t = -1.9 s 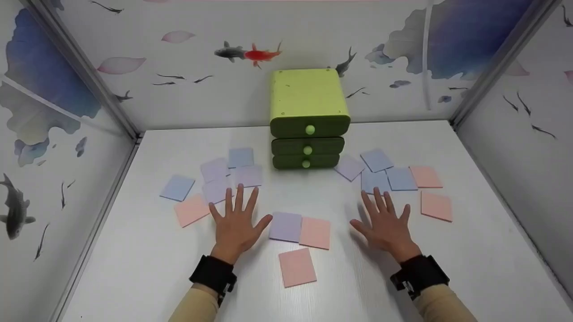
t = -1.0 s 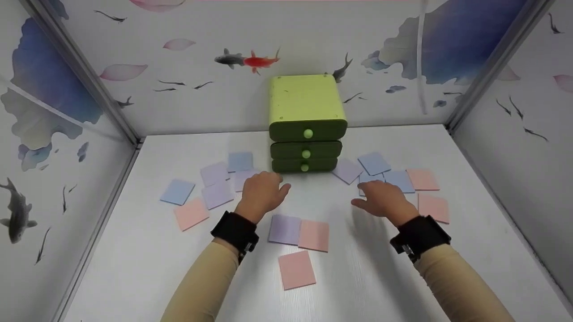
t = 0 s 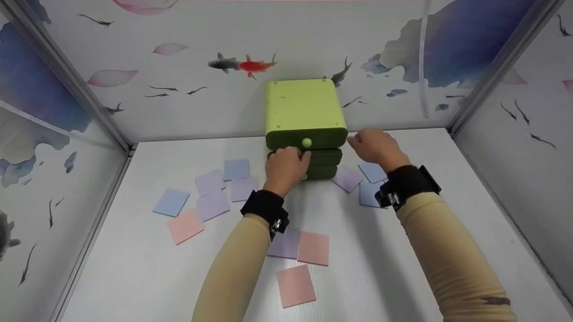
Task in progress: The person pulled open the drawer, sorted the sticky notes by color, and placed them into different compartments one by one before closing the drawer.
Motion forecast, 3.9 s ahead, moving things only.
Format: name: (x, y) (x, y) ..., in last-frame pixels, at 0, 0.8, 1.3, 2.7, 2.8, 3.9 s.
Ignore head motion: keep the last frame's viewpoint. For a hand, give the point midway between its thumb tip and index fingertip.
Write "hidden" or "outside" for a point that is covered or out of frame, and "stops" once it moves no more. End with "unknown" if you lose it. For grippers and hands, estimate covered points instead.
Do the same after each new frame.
dark green drawer with round knob: (306, 139) (305, 138) (305, 139) (309, 155) stops
left hand: (308, 162) (313, 153) (312, 153) (314, 178) (314, 180) (315, 186)
right hand: (359, 150) (349, 133) stops

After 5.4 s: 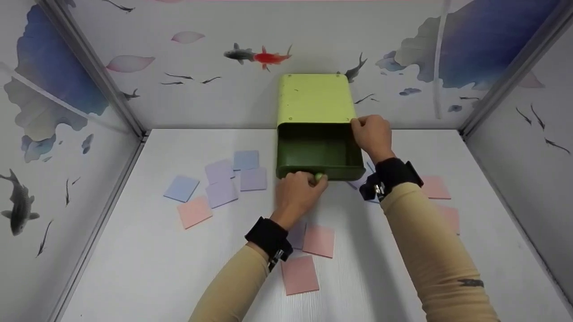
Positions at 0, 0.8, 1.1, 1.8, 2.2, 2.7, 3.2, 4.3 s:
purple sticky note pad: (221, 193) (221, 193) (221, 193) (221, 193) (221, 193) (221, 193) (223, 189) (236, 199)
left hand: (322, 186) (321, 190) (323, 190) (322, 189) (290, 202) (257, 191) (233, 198) (241, 200)

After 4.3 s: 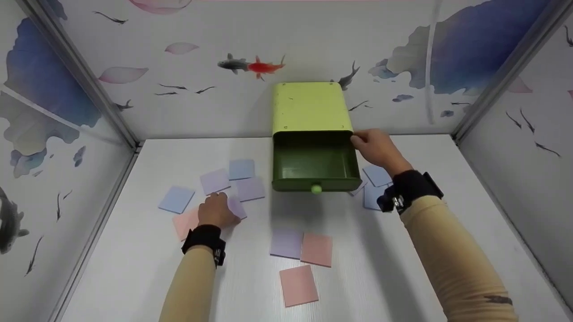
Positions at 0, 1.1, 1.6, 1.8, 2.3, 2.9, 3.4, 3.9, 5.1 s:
purple sticky note pad: (232, 209) (234, 210) (237, 205) (240, 200) (242, 184) (259, 162) (282, 152) (298, 158) (296, 168)
left hand: (238, 210) (237, 198) (242, 192) (244, 188) (245, 169) (263, 147) (286, 137) (304, 144) (295, 161)

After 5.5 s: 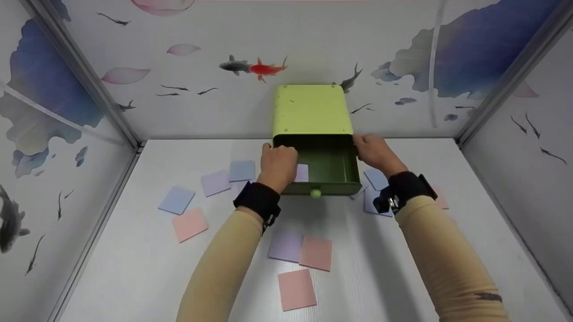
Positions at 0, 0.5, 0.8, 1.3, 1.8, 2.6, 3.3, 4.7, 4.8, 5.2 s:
purple sticky note pad: (286, 246) (286, 246) (286, 246) (286, 246) (286, 246) (286, 246) (286, 247) (278, 242) (276, 242) (269, 237)
left hand: (294, 167) (294, 160) (288, 157) (260, 166) (269, 210) (287, 242) (290, 242) (285, 226) (283, 225) (278, 219)

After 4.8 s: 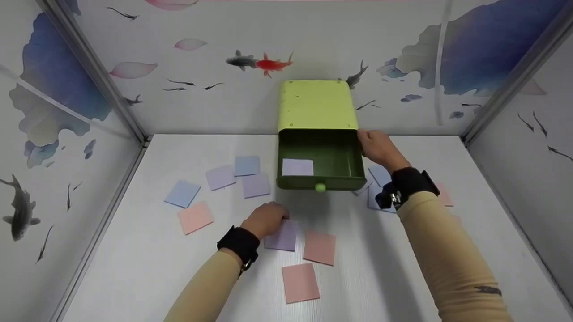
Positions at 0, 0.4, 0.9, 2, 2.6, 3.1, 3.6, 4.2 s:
purple sticky note pad: (281, 235) (274, 230) (269, 220) (250, 188) (254, 171) (268, 157) (294, 157) (326, 163)
left hand: (288, 220) (282, 214) (273, 204) (259, 173) (263, 156) (273, 143) (301, 142) (332, 153)

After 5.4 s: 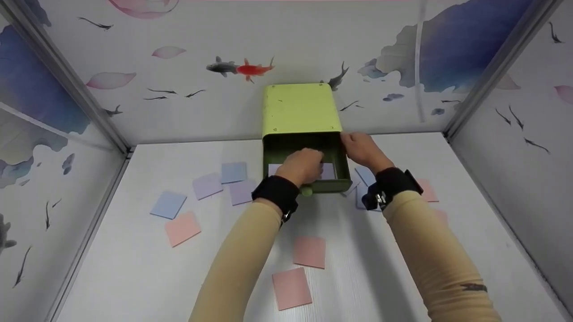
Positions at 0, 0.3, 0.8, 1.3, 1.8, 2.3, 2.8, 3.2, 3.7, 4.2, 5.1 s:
left hand: (325, 171) (325, 164) (291, 138) (238, 152) (239, 182) (246, 191) (250, 196) (250, 204) stops

